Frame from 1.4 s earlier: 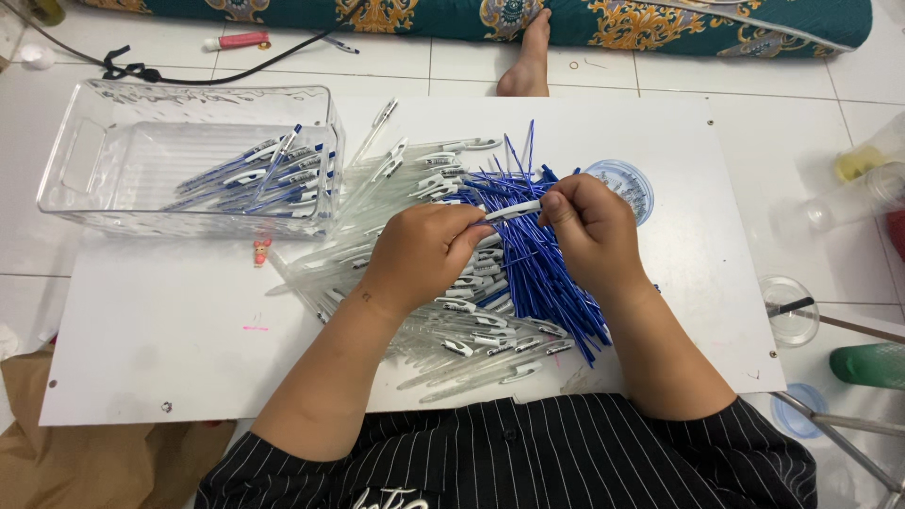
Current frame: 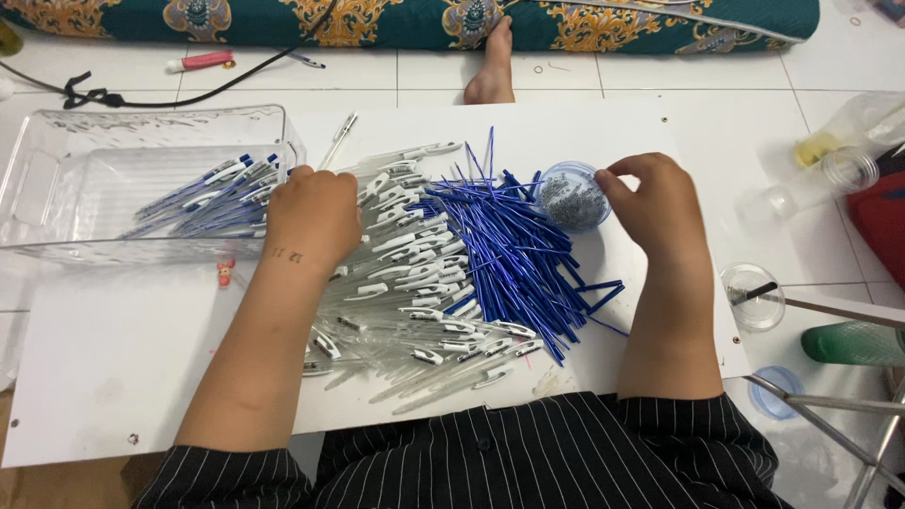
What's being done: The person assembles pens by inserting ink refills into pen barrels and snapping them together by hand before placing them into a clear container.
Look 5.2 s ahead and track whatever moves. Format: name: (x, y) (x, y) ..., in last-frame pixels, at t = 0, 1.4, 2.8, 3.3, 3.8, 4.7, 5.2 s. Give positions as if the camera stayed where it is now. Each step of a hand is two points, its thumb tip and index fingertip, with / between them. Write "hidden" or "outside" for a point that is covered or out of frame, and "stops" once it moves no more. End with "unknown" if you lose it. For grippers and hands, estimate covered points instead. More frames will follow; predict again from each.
clear pen barrel with white clip: hidden (393, 205) (437, 212) (402, 193) (421, 201) (396, 180) (405, 191)
left hand: (352, 209)/(341, 204) (408, 206)/(408, 189) (448, 218)/(455, 200) (419, 190)/(414, 174) (431, 202)/(436, 185) (410, 185)/(405, 166) (419, 190)/(422, 173)
right hand: (601, 173)/(610, 169) (574, 189)/(576, 181) (489, 219)/(495, 201) (512, 218)/(509, 209) (537, 193)/(531, 192) (482, 203)/(473, 185) (486, 196)/(477, 187)

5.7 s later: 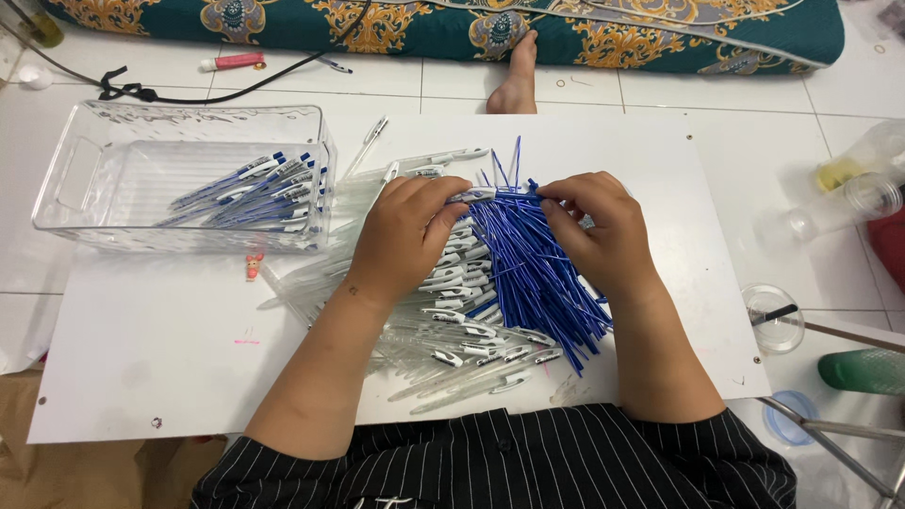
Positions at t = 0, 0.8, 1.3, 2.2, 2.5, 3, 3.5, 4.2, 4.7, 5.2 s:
clear pen barrel with white clip: (450, 201) (460, 217) (459, 216) (477, 222) (473, 222) (482, 218) (351, 168) hidden hidden hidden
left hand: (460, 202)/(470, 185) (454, 227)/(475, 201) (460, 226)/(471, 191) (470, 233)/(486, 200) (470, 233)/(484, 198) (469, 233)/(491, 201) (349, 182)/(356, 153) (321, 173)/(329, 149) (397, 212)/(401, 207) (396, 215)/(400, 206)
right hand: (548, 201)/(538, 190) (540, 205)/(530, 217) (545, 197)/(540, 210) (538, 208)/(535, 215) (536, 215)/(535, 213) (532, 212)/(530, 215) (592, 181)/(587, 191) (595, 175)/(589, 183) (600, 182)/(603, 183) (612, 191)/(616, 183)

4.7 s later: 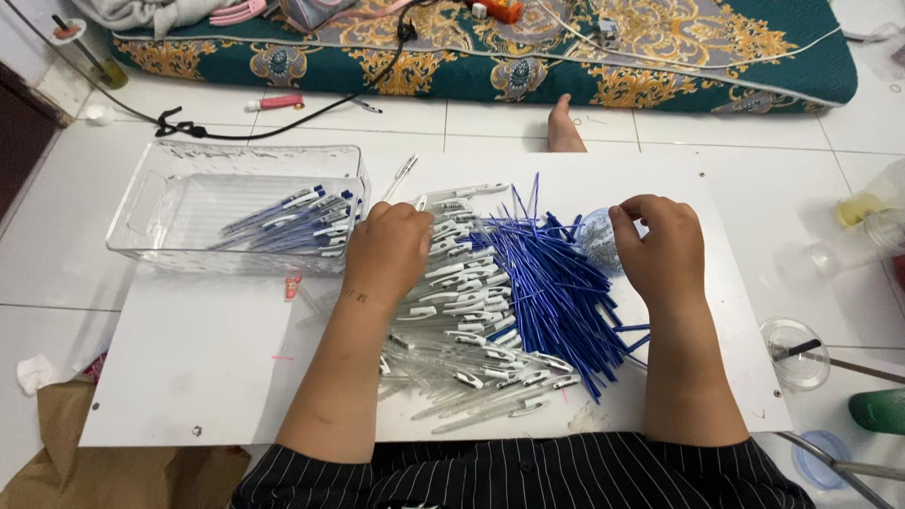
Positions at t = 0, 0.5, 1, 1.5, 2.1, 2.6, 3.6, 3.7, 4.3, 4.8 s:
clear pen barrel with white clip: hidden hidden (446, 214) (459, 224) (456, 226) (485, 246) (470, 235) (463, 227) (463, 225) (474, 228)
left hand: (425, 235)/(429, 231) (424, 238)/(428, 230) (442, 225)/(452, 207) (457, 230)/(468, 212) (457, 233)/(466, 215) (484, 253)/(496, 235) (479, 242)/(489, 219) (477, 231)/(476, 210) (472, 231)/(475, 211) (473, 231)/(486, 214)
right hand: (616, 211)/(620, 211) (628, 220)/(632, 212) (604, 237)/(602, 227) (610, 231)/(609, 221) (609, 237)/(614, 230) (559, 248)/(564, 238) (575, 249)/(574, 237) (586, 252)/(582, 241) (593, 262)/(587, 252) (596, 248)/(587, 235)

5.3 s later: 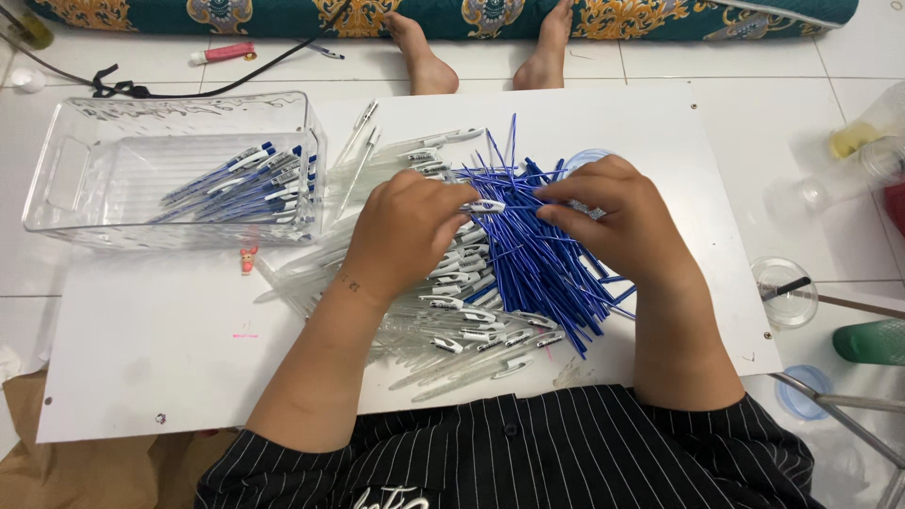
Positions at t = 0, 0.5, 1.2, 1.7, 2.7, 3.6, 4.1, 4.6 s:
clear pen barrel with white clip: (461, 208) (436, 184) (444, 192) (450, 195) (469, 209) (471, 218) (477, 221) (457, 191)
blue ink refill: (520, 208) (471, 153) hidden hidden hidden hidden hidden hidden
left hand: (461, 217)/(474, 194) (449, 192)/(441, 166) (452, 202)/(457, 177) (455, 202)/(465, 179) (472, 218)/(481, 191) (476, 229)/(488, 203) (479, 232)/(489, 209) (446, 205)/(458, 183)
right hand: (541, 209)/(537, 189) (548, 219)/(541, 208) (552, 208)/(544, 197) (551, 199)/(544, 188) (526, 206)/(530, 195) (515, 203)/(518, 215) (531, 186)/(527, 237) (582, 183)/(540, 202)

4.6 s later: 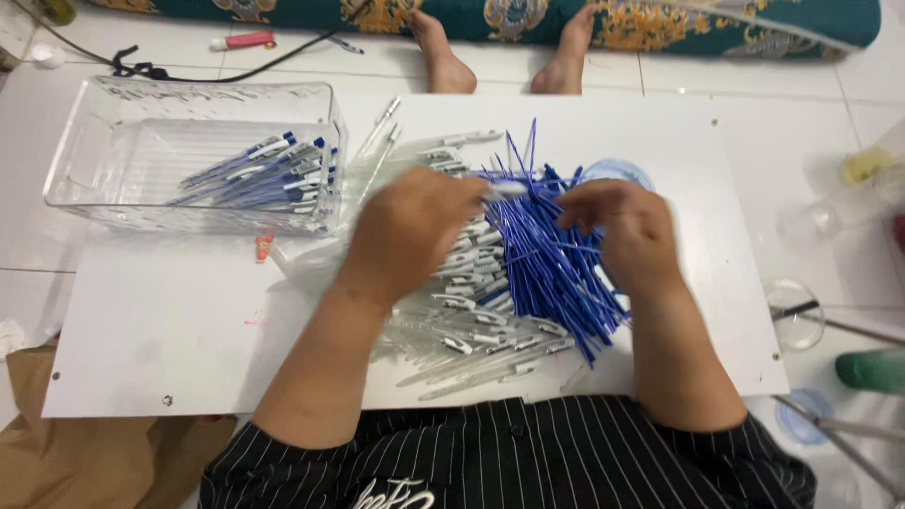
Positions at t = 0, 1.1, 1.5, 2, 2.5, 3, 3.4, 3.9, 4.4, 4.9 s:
clear pen barrel with white clip: hidden hidden (463, 162) (507, 189) (522, 210) (536, 221) (536, 221) (541, 223) (512, 196) (510, 205)
left hand: (469, 206)/(483, 185) (382, 170)/(379, 166) (438, 192)/(455, 154) (479, 209)/(508, 181) (492, 226)/(525, 200) (503, 228)/(545, 204) (501, 227)/(545, 202) (506, 228)/(548, 207) (494, 214)/(518, 187) (497, 220)/(518, 192)
right hand: (605, 192)/(561, 209) (664, 191)/(667, 181) (603, 201)/(594, 186) (591, 223)/(578, 211) (587, 223)/(581, 212) (593, 206)/(587, 191) (593, 207)/(598, 193) (581, 220)/(584, 206) (570, 243)/(568, 226) (591, 262)/(589, 247)

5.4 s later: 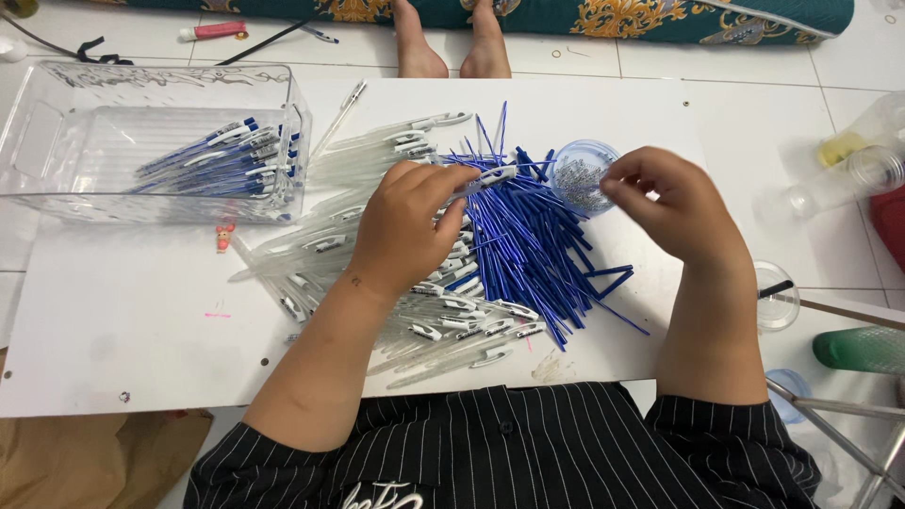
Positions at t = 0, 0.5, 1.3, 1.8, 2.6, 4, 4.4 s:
clear pen barrel with white clip: (471, 184) (472, 187) (476, 185) (474, 188) (489, 204) (482, 206) (377, 127)
left hand: (457, 201)/(477, 174) (460, 203)/(480, 176) (463, 204)/(482, 176) (463, 207)/(482, 177) (473, 211)/(500, 197) (477, 218)/(462, 187) (372, 143)/(367, 104)
right hand: (611, 188)/(604, 175) (622, 162)/(621, 166) (532, 216)/(534, 205) (540, 196)/(536, 186) (537, 200)/(536, 188) (555, 184)/(548, 196) (682, 134)/(671, 144)

